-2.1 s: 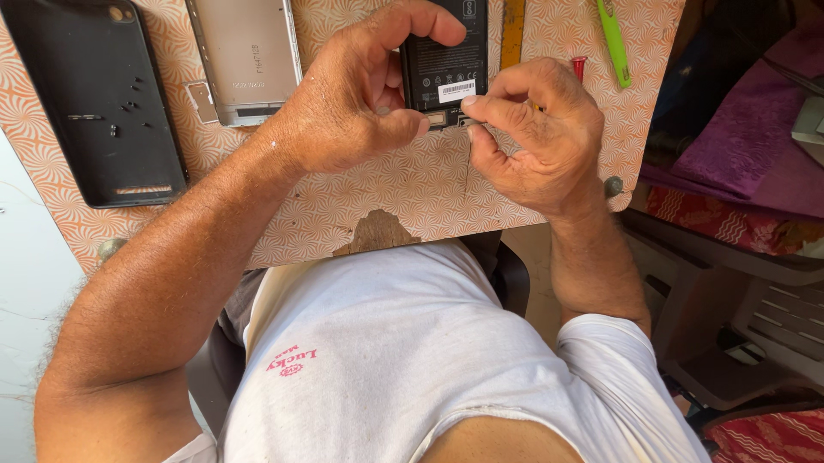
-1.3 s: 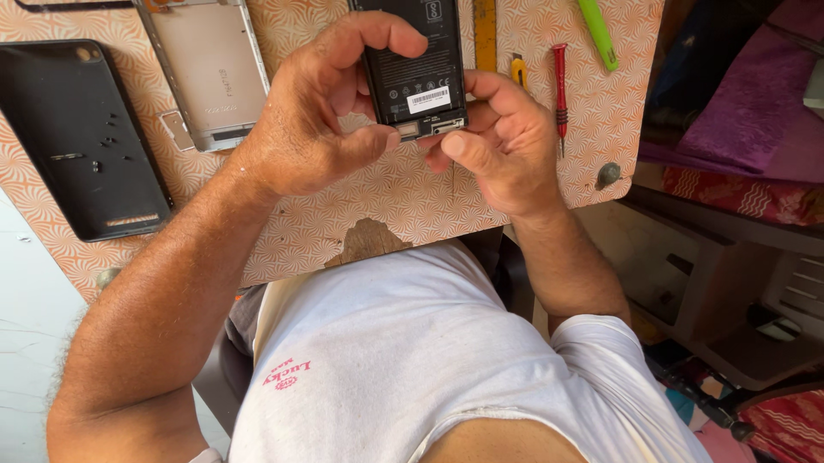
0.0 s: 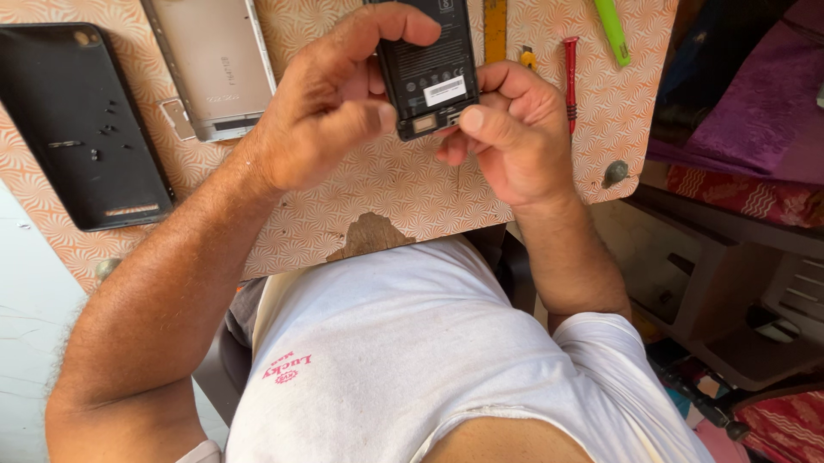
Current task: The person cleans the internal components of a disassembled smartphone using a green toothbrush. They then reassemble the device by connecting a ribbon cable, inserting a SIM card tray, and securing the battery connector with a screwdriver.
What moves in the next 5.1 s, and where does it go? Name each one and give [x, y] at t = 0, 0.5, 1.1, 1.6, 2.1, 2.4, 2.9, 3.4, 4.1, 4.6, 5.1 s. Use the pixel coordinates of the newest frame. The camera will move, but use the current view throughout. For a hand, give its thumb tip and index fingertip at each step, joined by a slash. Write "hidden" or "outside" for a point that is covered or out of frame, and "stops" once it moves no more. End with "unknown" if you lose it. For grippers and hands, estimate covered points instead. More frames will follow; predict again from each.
opened smartphone with black battery: [425, 49] [426, 48] [424, 48] [430, 3] [430, 4] [444, 13] [441, 20] [440, 12] [429, 63] [421, 67] [417, 63]
left hand: [382, 118]/[421, 34] [401, 88]/outside [422, 113]/outside [424, 119]/outside [423, 129]/outside [423, 131]/outside [433, 132]/outside [436, 125]/outside [426, 130]/outside [419, 127]/[409, 16] [410, 151]/[381, 88]
right hand: [472, 110]/[463, 87] [485, 105]/[468, 86] [458, 113]/[453, 83] [457, 112]/[458, 87] [458, 118]/[462, 94] [459, 120]/[462, 96] [456, 127]/[457, 105] [459, 116]/[456, 94] [459, 158]/[481, 82] [436, 145]/[450, 134] [443, 137]/[458, 127]

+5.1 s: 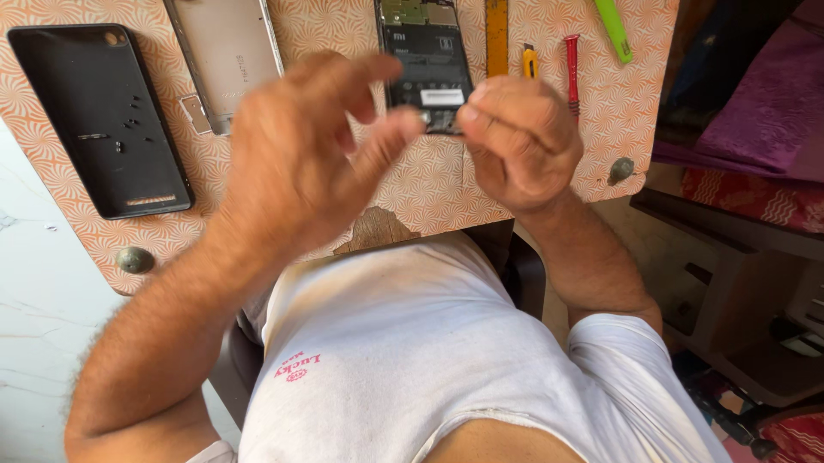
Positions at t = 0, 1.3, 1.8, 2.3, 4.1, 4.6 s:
opened smartphone with black battery: [424, 51] [393, 103] [386, 108] [367, 108] [315, 136] [315, 136]
red precision screwdriver: [573, 82] [573, 82] [573, 82] [573, 82] [107, 103] [121, 104]
left hand: [415, 138]/[388, 75] [362, 205]/[367, 178] [373, 195]/[369, 187] [375, 199]/[380, 184] unknown
right hand: [449, 127]/[464, 117] [400, 191]/[396, 179] [447, 114]/[445, 101] [524, 91]/[529, 71] [125, 126]/[68, 50] [133, 123]/[80, 54]

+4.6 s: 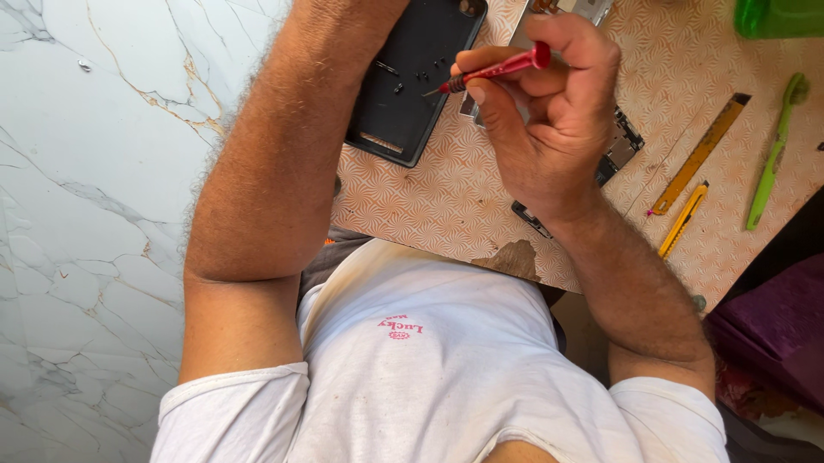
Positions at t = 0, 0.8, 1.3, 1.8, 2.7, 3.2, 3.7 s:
red precision screwdriver: [492, 71] [674, 103] [679, 98] [706, 142] [703, 142] [717, 151] [671, 204]
tiny black screw: hidden [569, 124] [590, 113] [607, 113] [611, 112] [627, 116] [588, 186]
right hand: [480, 87]/[534, 30] [706, 105]/[768, 68] [713, 100]/[771, 60] [719, 152]/outside [716, 148]/outside [716, 156]/outside [662, 206]/[766, 199]

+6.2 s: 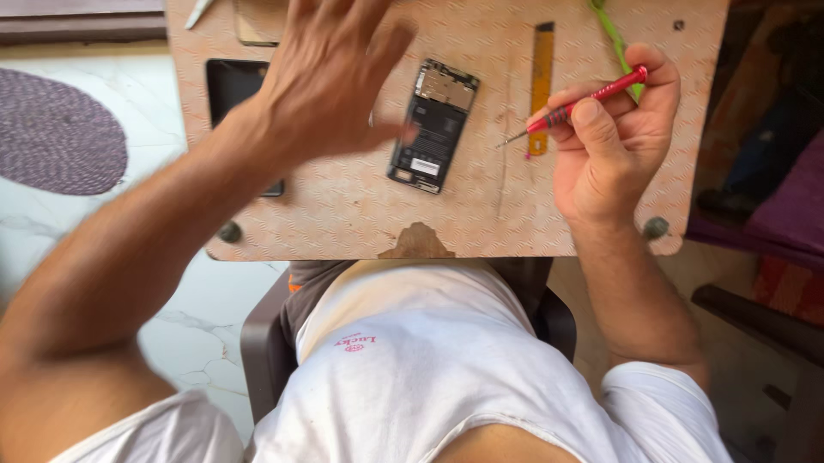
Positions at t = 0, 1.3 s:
red precision screwdriver: [577, 107] [540, 101]
tiny black screw: [498, 145] [471, 143]
left hand: [406, 132]/[405, 31] [383, 15]/outside
right hand: [590, 102]/[636, 55] [548, 102]/[585, 53]

